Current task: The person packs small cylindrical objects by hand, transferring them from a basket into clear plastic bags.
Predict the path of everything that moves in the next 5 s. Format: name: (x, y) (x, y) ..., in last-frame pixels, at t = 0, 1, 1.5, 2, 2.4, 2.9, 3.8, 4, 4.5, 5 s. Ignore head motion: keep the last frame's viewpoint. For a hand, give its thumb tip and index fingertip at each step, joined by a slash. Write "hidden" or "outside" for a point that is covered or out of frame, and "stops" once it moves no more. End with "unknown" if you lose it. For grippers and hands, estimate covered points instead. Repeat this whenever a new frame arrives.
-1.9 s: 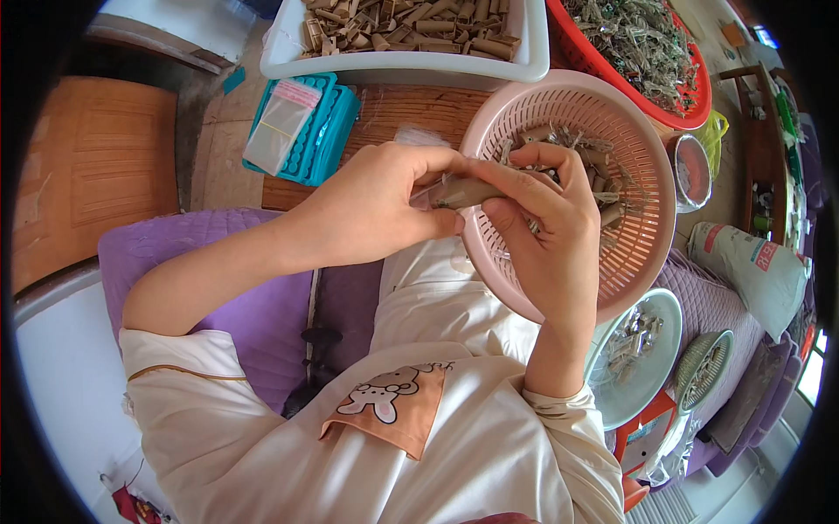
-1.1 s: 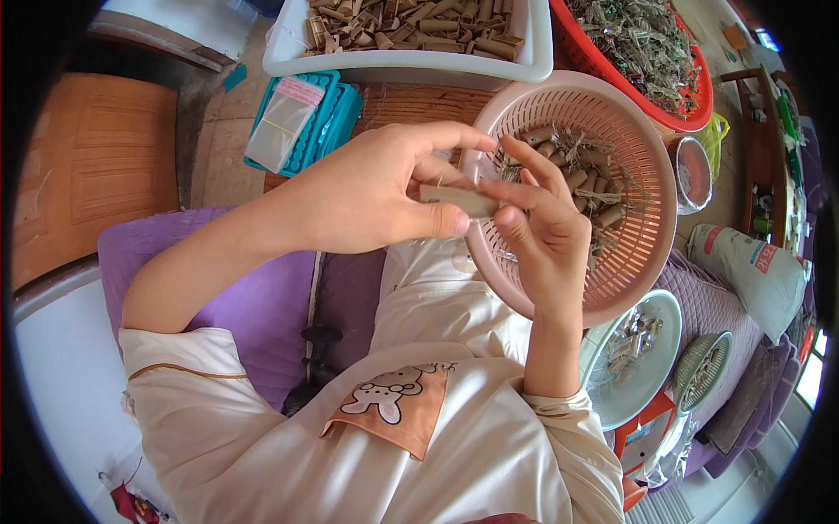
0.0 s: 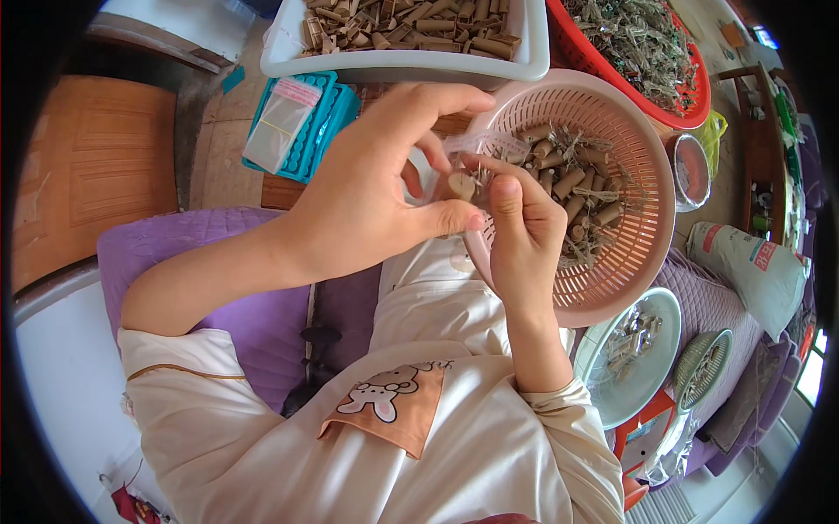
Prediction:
brown cardboard tube with string bundle: (456, 189) (482, 216) (468, 237) (502, 287) hidden hidden hidden hidden hidden hidden
small clear plastic bag: (467, 181) (486, 219) (480, 228) (519, 298) hidden hidden hidden hidden hidden hidden
brown cardboard tube with string bundle: hidden hidden hidden hidden hidden hidden (657, 180) (617, 178) (490, 169) (536, 151)
small clear plastic bag: hidden hidden hidden hidden hidden hidden (396, 176) (450, 204) hidden hidden
left hand: (472, 212)/(483, 114) (443, 120)/(441, 139) (464, 204)/(432, 182) (420, 201)/(446, 210) (389, 171)/(384, 156) (391, 163)/(375, 149) (395, 163)/(410, 155) (467, 200)/(462, 178) (453, 206)/(450, 184) (352, 82)/(370, 34)
right hand: (494, 175)/(468, 157) (528, 183)/(508, 164) (504, 206)/(497, 176) (591, 234)/(573, 270) (695, 293)/(686, 301) (582, 189)/(575, 173) (672, 188)/(644, 159) (638, 190)/(598, 160) (510, 175)/(495, 147) (538, 169)/(537, 135)

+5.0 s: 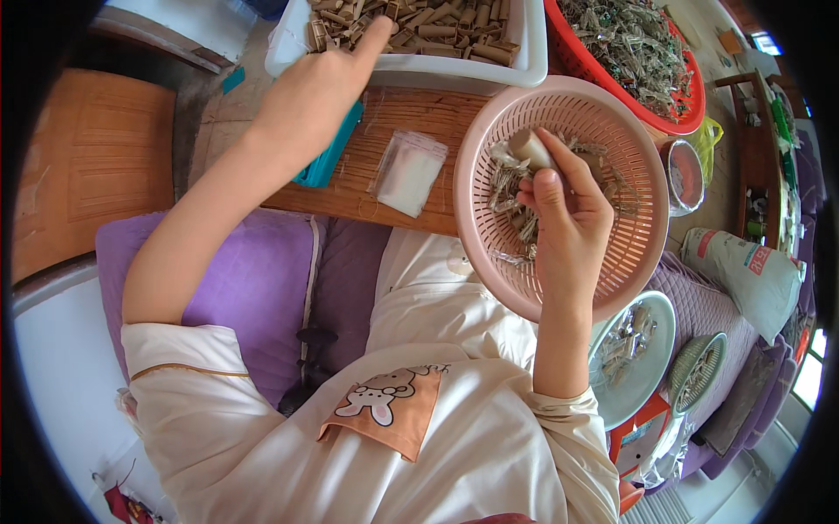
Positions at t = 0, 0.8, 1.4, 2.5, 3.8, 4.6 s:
brown cardboard tube with string bundle: (534, 153) (532, 149) (471, 160) (442, 173) (458, 242) hidden
small clear plastic bag: hidden (449, 146) (438, 164) (454, 180) (473, 249) hidden
left hand: (356, 84)/(374, 37) (425, 175)/(450, 126) (445, 193)/(457, 150) (476, 219)/(464, 130) (460, 182)/(435, 189) (411, 162)/(412, 152)
right hand: (535, 171)/(535, 138) (527, 168)/(551, 142) (489, 161)/(506, 144) (485, 173)/(451, 161) (525, 217)/(480, 170) (665, 309)/(657, 321)

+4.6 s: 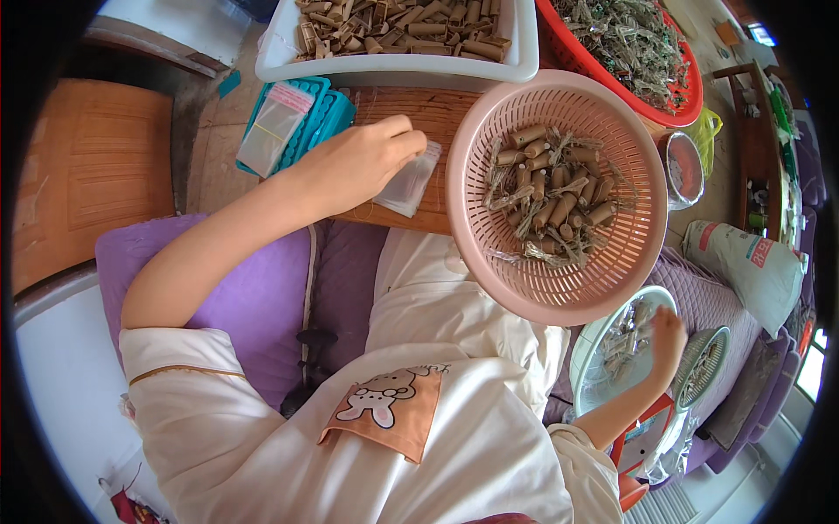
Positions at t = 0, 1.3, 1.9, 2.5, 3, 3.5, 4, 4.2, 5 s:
brown cardboard tube with string bundle: hidden (627, 194) (597, 213) (589, 219) (510, 244) (488, 240) (473, 238) (529, 230) (520, 321)
small clear plastic bag: hidden hidden hidden (407, 161) (449, 195) (449, 183) (455, 207) (463, 192) (504, 171)
left hand: (403, 163)/(404, 153) (384, 140)/(377, 120) (359, 144)/(373, 126) (393, 146)/(403, 115) (471, 206)/(483, 139) (459, 186)/(461, 199) (446, 216)/(445, 211) (450, 191)/(449, 172) (458, 223)/(504, 178)
right hand: (665, 304)/(658, 316) (655, 180)/(642, 163) (623, 199)/(613, 181) (610, 208)/(617, 169) (536, 229)/(559, 154) (511, 238)/(550, 154) (492, 220)/(494, 192) (562, 190)/(553, 193) (504, 259)/(464, 194)

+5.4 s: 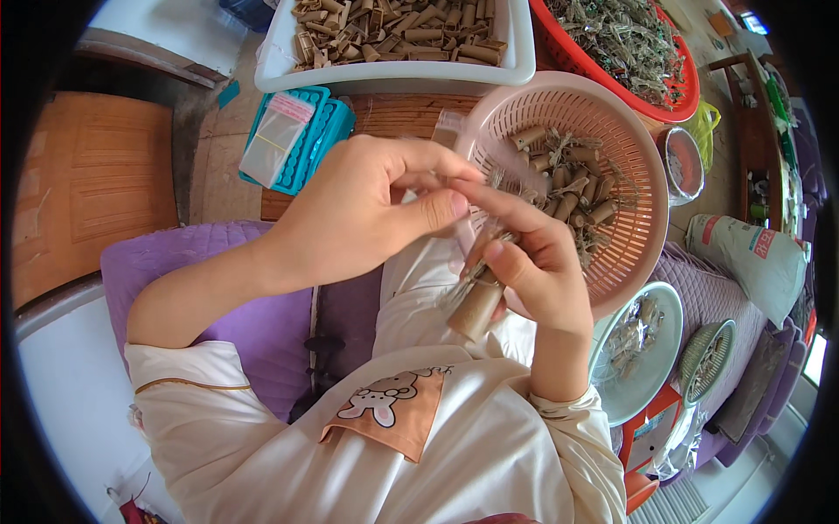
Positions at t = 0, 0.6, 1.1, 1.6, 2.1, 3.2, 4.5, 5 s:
brown cardboard tube with string bundle: (478, 303) (537, 187) (508, 194) (476, 221) (453, 200) (423, 235) hidden (488, 238)
small clear plastic bag: (465, 177) (470, 183) (450, 185) (436, 218) (429, 198) (439, 204) hidden (477, 235)
left hand: (459, 206)/(467, 181) (438, 216)/(450, 185) (464, 217)/(467, 169) (451, 253)/(468, 182) (444, 227)/(455, 172) (464, 210)/(472, 154) (419, 196)/(440, 183) (431, 132)/(433, 131)
right hand: (490, 244)/(466, 191) (581, 189)/(589, 178) (542, 188)/(549, 179) (497, 198)/(504, 195) (465, 168)/(485, 162) (438, 243)/(457, 206) (441, 225)/(440, 201) (513, 199)/(489, 185)

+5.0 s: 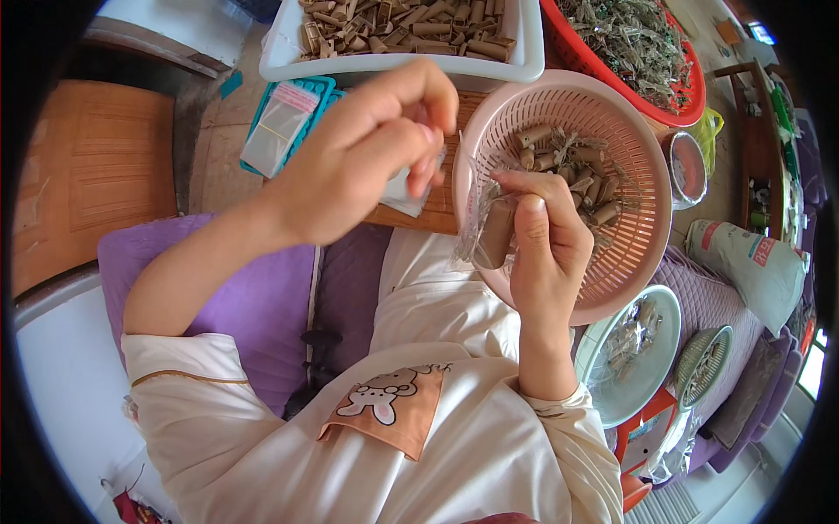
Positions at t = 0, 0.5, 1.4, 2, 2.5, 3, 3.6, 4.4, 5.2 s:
brown cardboard tube with string bundle: (496, 233) (486, 238) (473, 276) hidden hidden hidden hidden hidden hidden
small clear plastic bag: (485, 229) (482, 230) (482, 267) hidden hidden hidden hidden hidden hidden
brown cardboard tube with string bundle: hidden hidden hidden hidden hidden (571, 134) (619, 183) (564, 249) (582, 245)
left hand: (446, 121)/(446, 122) (485, 189)/(477, 181) (489, 223)/(497, 220) (183, 80)/(179, 63) (232, 76)/(212, 63) (356, 35)/outside (563, 279)/(562, 257) (534, 268)/(520, 247) (403, 162)/(389, 143)
right hand: (522, 195)/(499, 180) (507, 213)/(499, 179) (528, 282)/(499, 280) (659, 337)/(655, 329) (528, 162)/(548, 159) (579, 152)/(567, 140) (627, 224)/(613, 181) (567, 266)/(567, 234) (584, 257)/(586, 231)

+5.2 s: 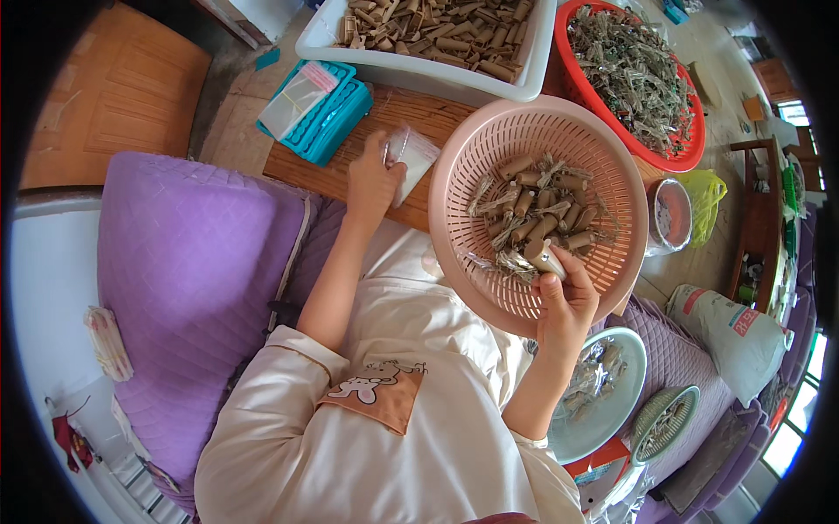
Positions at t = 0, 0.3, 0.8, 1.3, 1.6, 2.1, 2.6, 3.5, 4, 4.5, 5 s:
brown cardboard tube with string bundle: (545, 259) (564, 245) (548, 220) (513, 238) (490, 251) (459, 248) (496, 253) (482, 298) (494, 291) (496, 334) (493, 289)
small clear plastic bag: (400, 152) (397, 140) (461, 221) (450, 238) (460, 245) (465, 246) (494, 246) (476, 280) (504, 283) (504, 331) (505, 291)
left hand: (397, 160)/(389, 140) (387, 158)/(382, 146) (442, 241)/(437, 204) (463, 261)/(464, 214) (475, 270)/(479, 223) (478, 255)/(480, 222) (505, 275)/(502, 216) (443, 210)/(449, 206) (492, 259)/(494, 254) (507, 283)/(511, 278) (512, 257)/(498, 263)
right hand: (545, 270)/(552, 247) (558, 256)/(576, 232) (534, 237)/(566, 208) (521, 258)/(534, 229) (505, 258)/(514, 232) (464, 282)/(483, 240) (512, 261)/(509, 216) (490, 295)/(490, 275) (531, 284)/(522, 257) (581, 322)/(538, 342) (515, 292)/(550, 318)

